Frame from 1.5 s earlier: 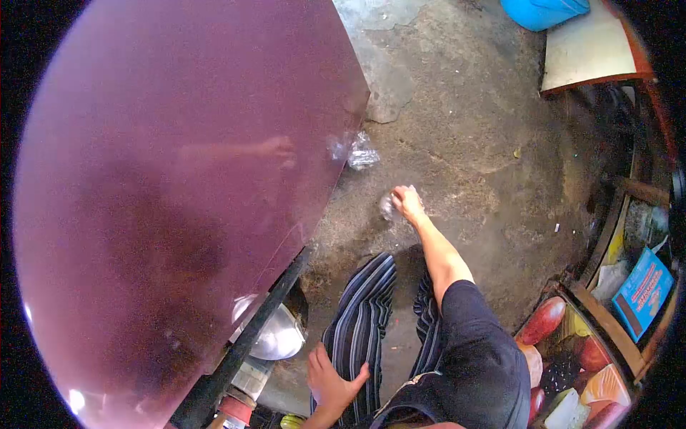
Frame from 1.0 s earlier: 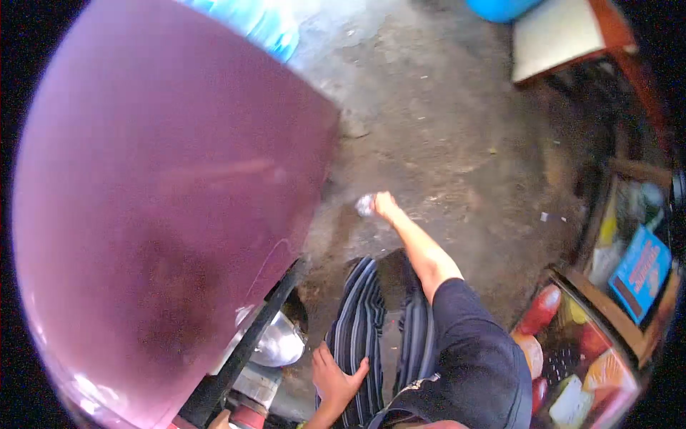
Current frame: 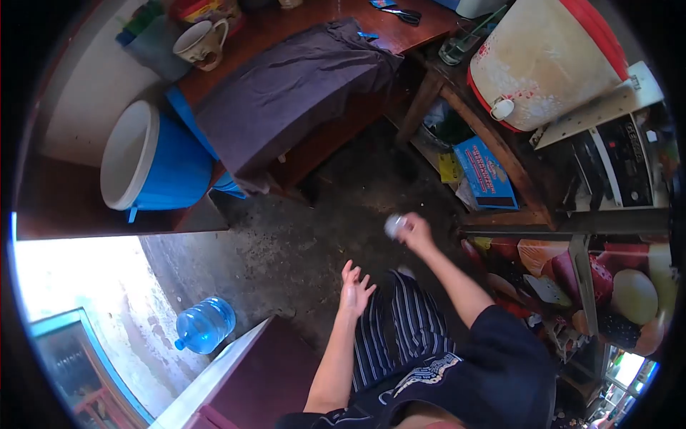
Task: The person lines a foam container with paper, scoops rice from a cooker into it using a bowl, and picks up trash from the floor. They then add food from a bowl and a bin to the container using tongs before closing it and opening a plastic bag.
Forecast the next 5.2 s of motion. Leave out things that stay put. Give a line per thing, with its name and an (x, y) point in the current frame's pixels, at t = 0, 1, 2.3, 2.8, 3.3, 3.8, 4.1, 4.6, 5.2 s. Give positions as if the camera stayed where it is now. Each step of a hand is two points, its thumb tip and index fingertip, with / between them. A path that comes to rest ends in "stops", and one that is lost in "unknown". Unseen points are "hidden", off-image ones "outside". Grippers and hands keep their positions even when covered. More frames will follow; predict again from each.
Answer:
left hand: (355, 272)/(352, 263) (386, 347)/(382, 345) outside outside outside outside (501, 427)/(499, 426) (581, 390)/(580, 390) (629, 350)/(634, 338)
right hand: (402, 228)/(405, 222) (432, 126)/(434, 129) outside outside outside outside outside outside outside

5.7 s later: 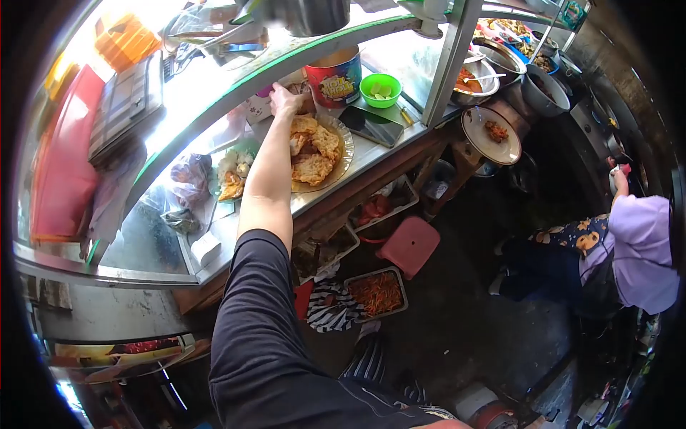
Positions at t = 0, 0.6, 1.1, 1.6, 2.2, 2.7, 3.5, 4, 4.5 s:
clear cup of chili sauce: (300, 98) (336, 113) (514, 427) outside outside outside outside outside outside
small metal spoon: hidden (333, 128) outside outside outside outside outside outside outside
left hand: (311, 95)/(275, 85) (355, 135)/(315, 91) outside/(525, 421) outside outside outside outside outside outside/(489, 426)
right hand: (443, 397)/(438, 398) (462, 382)/(460, 380) outside outside outside outside outside unknown

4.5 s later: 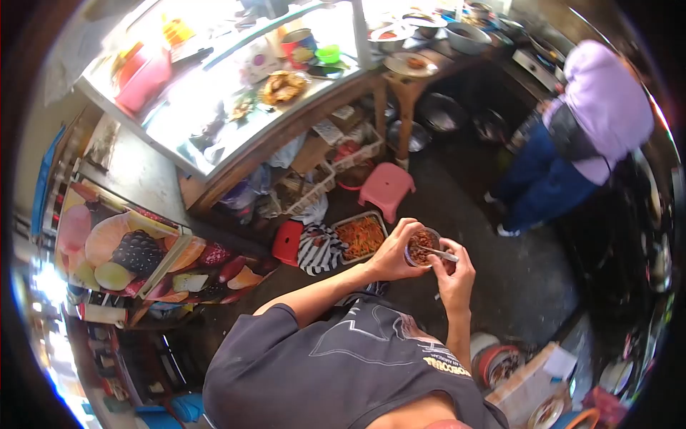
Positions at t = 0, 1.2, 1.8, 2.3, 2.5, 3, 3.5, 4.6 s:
clear cup of chili sauce: (421, 248) (279, 58) (278, 50) hidden hidden hidden hidden hidden
small metal spoon: (437, 253) (284, 56) hidden hidden hidden hidden hidden hidden
left hand: (425, 266)/(423, 226) (286, 61)/(269, 53) (276, 55)/(271, 58) (438, 305)/(453, 297) (449, 365)/(455, 360) (423, 390)/(422, 389) (449, 398)/(448, 396) outside
right hand: (440, 256)/(450, 242) (425, 218)/(428, 211) (425, 231)/(424, 235) (422, 262)/(410, 254) (447, 352)/(437, 332) outside outside unknown

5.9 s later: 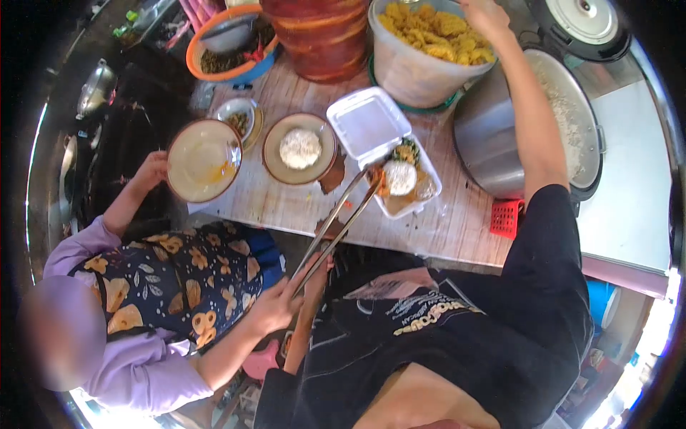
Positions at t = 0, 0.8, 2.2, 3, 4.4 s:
long metal serving spoon: hidden hidden (455, 13) (426, 147) (421, 24)
left hand: (316, 265)/(322, 256) (300, 292)/(316, 287) (313, 255)/(316, 250) (331, 229)/(337, 230) (357, 153)/(353, 143)
right hand: (462, 10)/(462, 3) (445, 9)/(452, 12) (462, 5)/(462, 8) (470, 168)/(464, 163) (534, 215)/(530, 211)

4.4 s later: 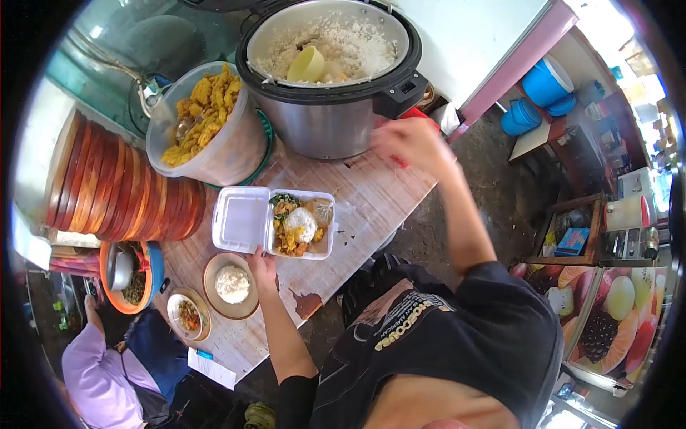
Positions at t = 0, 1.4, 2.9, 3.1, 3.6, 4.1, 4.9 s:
white foam food container: (272, 222) (305, 246) (314, 235) stops
left hand: (260, 245)/(252, 241) (321, 281)/(301, 277) (333, 267)/(311, 251) (335, 267)/(312, 250) (336, 269)/(314, 249) (311, 296)/(285, 280) (202, 379)/(183, 375)
right hand: (381, 136)/(378, 137) (355, 199)/(348, 186) (341, 205)/(338, 206) (338, 205)/(337, 206) (341, 205)/(339, 209) (122, 275)/(115, 274) (36, 264)/(36, 262)

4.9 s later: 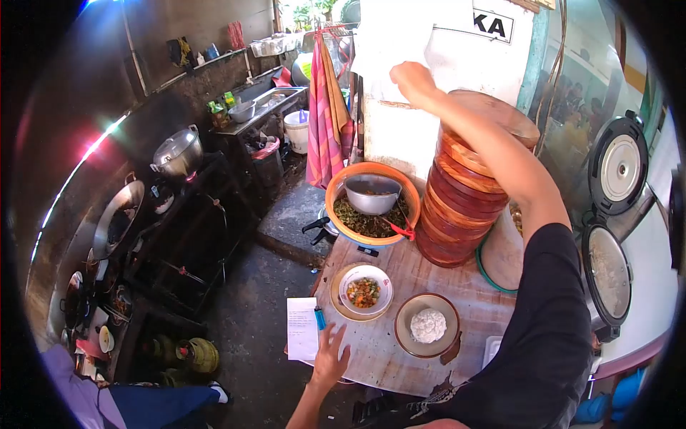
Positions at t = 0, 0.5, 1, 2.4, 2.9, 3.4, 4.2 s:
translucent plastic bag: (377, 59) (392, 61) (399, 51) (391, 72) (434, 197) (484, 330) outside
left hand: (348, 347)/(345, 325) (403, 132)/(404, 122) (393, 49)/(391, 50) (371, 93)/(378, 100) (425, 173)/(431, 164) (482, 308)/(464, 314) outside
right hand: (402, 86)/(401, 85) (412, 67)/(409, 62) (425, 56)/(425, 52) (420, 65)/(417, 66) (465, 219)/(472, 176) (524, 337)/(518, 331) (534, 421)/(535, 424)

